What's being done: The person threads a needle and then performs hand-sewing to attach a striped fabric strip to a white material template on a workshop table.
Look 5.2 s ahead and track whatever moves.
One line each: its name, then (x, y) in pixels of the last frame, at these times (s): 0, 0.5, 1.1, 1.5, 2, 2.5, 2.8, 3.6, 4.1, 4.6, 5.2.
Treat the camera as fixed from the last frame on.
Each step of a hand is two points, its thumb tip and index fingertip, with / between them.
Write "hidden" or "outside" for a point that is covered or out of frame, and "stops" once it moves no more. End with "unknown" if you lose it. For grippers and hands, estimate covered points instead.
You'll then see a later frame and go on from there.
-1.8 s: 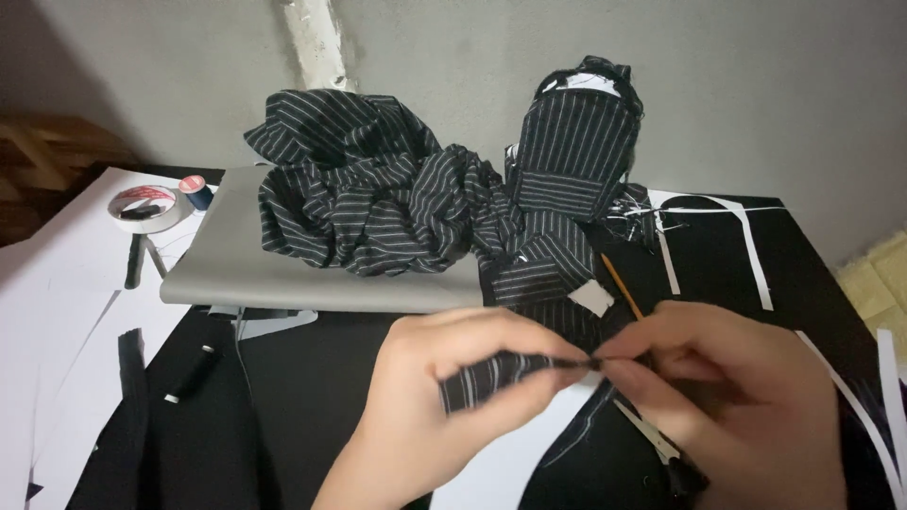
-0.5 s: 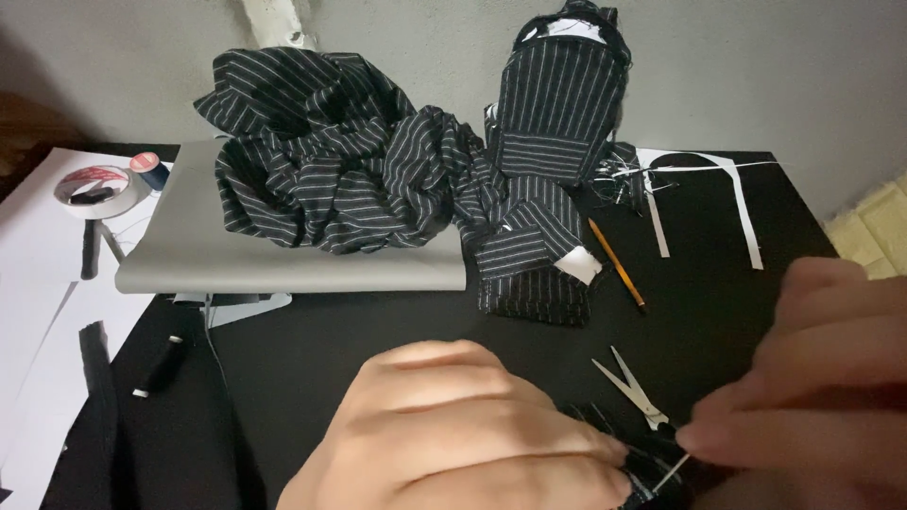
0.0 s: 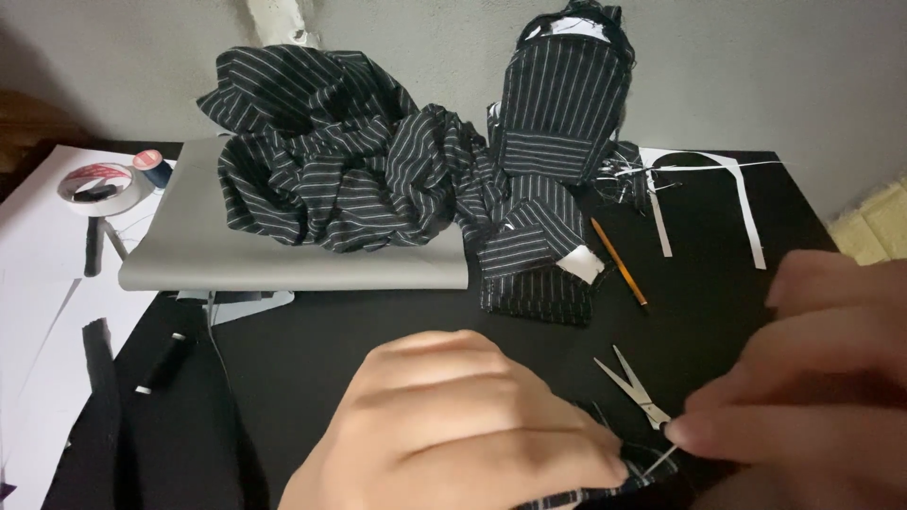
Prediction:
white template with striped fabric strip: (609, 486) (552, 467) (558, 466) (529, 414) (532, 416) (524, 420) (532, 428) (671, 480) (657, 480) (661, 490) (583, 479)
sewing needle: (660, 460) (646, 457) (646, 376) (684, 354) (738, 323) (802, 287) (841, 307) (733, 438) (680, 501) (675, 491) (644, 466)
left hand: (584, 493)/(612, 487) (618, 476)/(611, 472) (603, 439)/(600, 429) (548, 341)/(550, 332) (549, 333)/(550, 326) (562, 336)/(547, 340) (569, 356)/(559, 349) (638, 509)/outside outside outside (644, 489)/(617, 475)
right hand: outside/(668, 422) (701, 508)/(651, 424) (700, 313)/(671, 349) (761, 263)/(742, 237) (573, 350)/(677, 331) (582, 343)/(700, 346) (596, 352)/(728, 361) (720, 464)/(721, 469) outside/(688, 476) (707, 491)/(690, 459) (630, 380)/(647, 446)

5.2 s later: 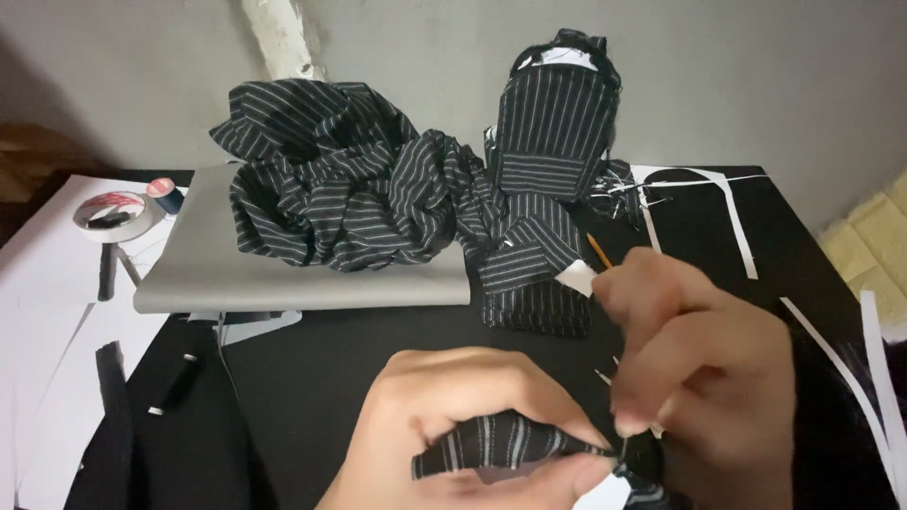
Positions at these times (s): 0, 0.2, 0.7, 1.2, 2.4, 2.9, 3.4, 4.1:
white template with striped fabric strip: (567, 460) (579, 459) (529, 426) (526, 422) (492, 395) (455, 377) (468, 385) (497, 405)
sewing needle: (624, 450) (607, 433) hidden hidden hidden hidden hidden (555, 324)
left hand: (620, 466)/(597, 455) (601, 436)/(579, 425) (543, 361)/(535, 357) (541, 349)/(535, 347) (512, 303)/(509, 302) (456, 274)/(452, 275) (479, 290)/(477, 284) (512, 326)/(508, 321)
right hand: (608, 373)/(627, 433) (580, 366)/(608, 419) (565, 337)/(559, 339) (574, 319)/(567, 336) (577, 351)/(568, 354) unknown

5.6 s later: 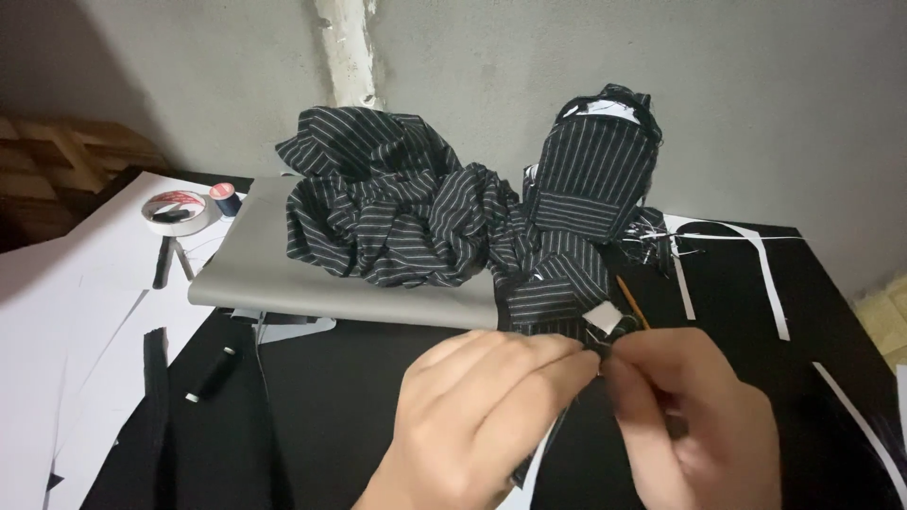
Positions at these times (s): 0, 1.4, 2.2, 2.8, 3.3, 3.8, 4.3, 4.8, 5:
white template with striped fabric strip: (536, 460) (469, 396) (575, 441) (575, 461) (551, 445) (552, 430) (562, 425) (597, 434) (622, 449)
left hand: (561, 397)/(585, 360) (475, 311)/(491, 311) (607, 393)/(608, 384) (622, 426)/(619, 410) (592, 396)/(591, 382) (588, 363)/(585, 352) (603, 355)/(599, 337) (618, 381)/(616, 369) (637, 437)/(654, 427)
right hand: (610, 370)/(611, 366) (757, 421)/(717, 356) (634, 332)/(623, 360) (865, 259)/(853, 261) outside (591, 372)/(594, 371) (619, 350)/(627, 371) (646, 366)/(643, 378) (800, 405)/(707, 298)

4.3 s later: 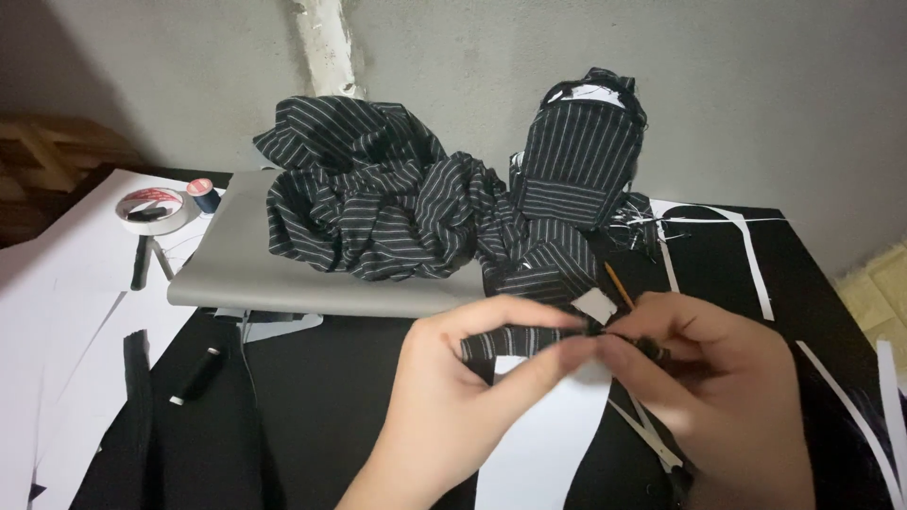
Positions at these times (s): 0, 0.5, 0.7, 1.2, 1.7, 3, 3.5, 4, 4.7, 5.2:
white template with striped fabric strip: (546, 422) (580, 431) (601, 452) (698, 461) (694, 462) (641, 467) (578, 426) (579, 422) (567, 435) (581, 434)
sewing needle: hidden hidden hidden (745, 509) outside (656, 431) hidden hidden hidden hidden
left hand: (584, 350)/(581, 332) (599, 377)/(596, 365) (615, 441)/(635, 426) (661, 448)/(662, 497) (660, 451)/(673, 506) (658, 445)/(638, 433) (583, 364)/(579, 359) (590, 359)/(590, 354) (600, 362)/(605, 355) (604, 383)/(613, 375)
right hand: (603, 343)/(611, 363) (630, 359)/(626, 370) (782, 394)/(689, 287) outside/(722, 466) outside/(703, 475) (681, 385)/(656, 432) (806, 282)/(767, 299) (627, 356)/(717, 368) (604, 367)/(729, 414) (644, 374)/(754, 400)

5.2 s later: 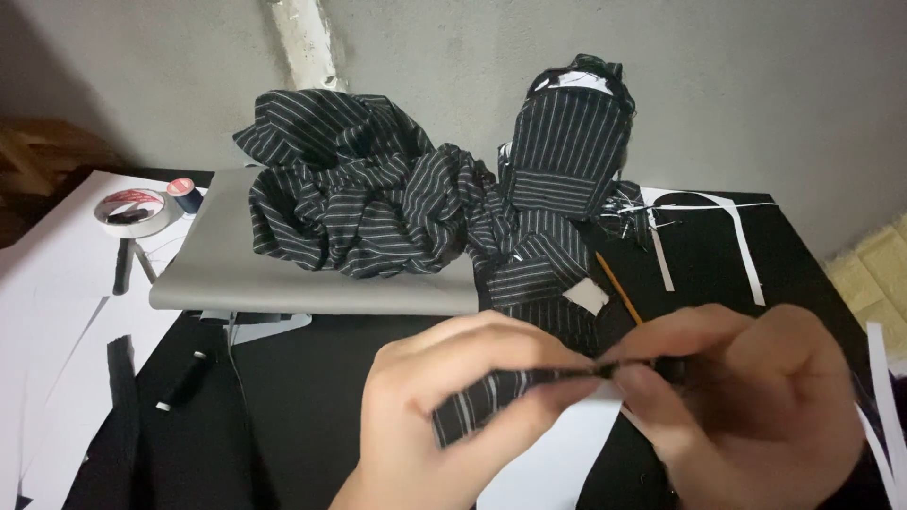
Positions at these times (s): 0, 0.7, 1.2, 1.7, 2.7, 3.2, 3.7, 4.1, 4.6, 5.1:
white template with striped fabric strip: (560, 439) (677, 469) (607, 477) (700, 467) (691, 477) (689, 492) (634, 481) (509, 427) (492, 488) outside
sewing needle: hidden hidden hidden hidden outside outside (654, 457) hidden hidden hidden
left hand: (581, 387)/(590, 378) (614, 467)/(645, 460) (637, 462)/(639, 445) (657, 477)/(665, 485) (660, 478)/outside (658, 488)/(661, 505) (656, 455)/(646, 452) (530, 347)/(528, 345) (509, 410)/(503, 403) (510, 419)/(504, 417)
right hand: (625, 373)/(737, 398) (671, 506)/(763, 456) (680, 473)/(671, 452) (845, 417)/(823, 432) outside/(697, 509) outside/(676, 493) (673, 398)/(653, 446) (555, 350)/(551, 346) (524, 421)/(517, 401) (517, 413)/(514, 412)

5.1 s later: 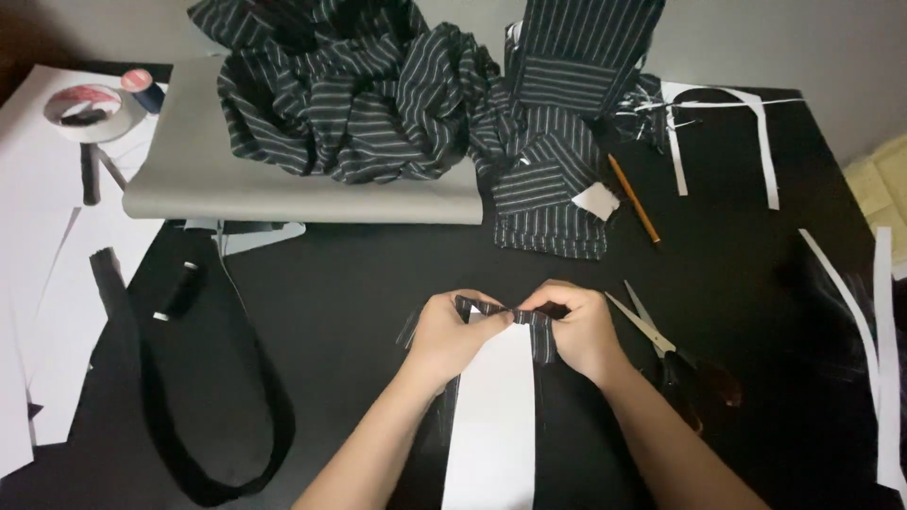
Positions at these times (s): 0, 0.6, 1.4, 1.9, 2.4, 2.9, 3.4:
left hand: (514, 319)/(508, 318) (512, 312)/(506, 313) (505, 306)/(503, 305) (509, 308)/(505, 308) (498, 307)/(498, 304) (499, 301)/(500, 297) (469, 283)/(470, 285)
right hand: (520, 315)/(517, 314) (519, 311)/(515, 309) (526, 310)/(516, 295) (522, 309)/(517, 305) (542, 289)/(537, 279) (515, 297)/(516, 296) (498, 272)/(498, 280)

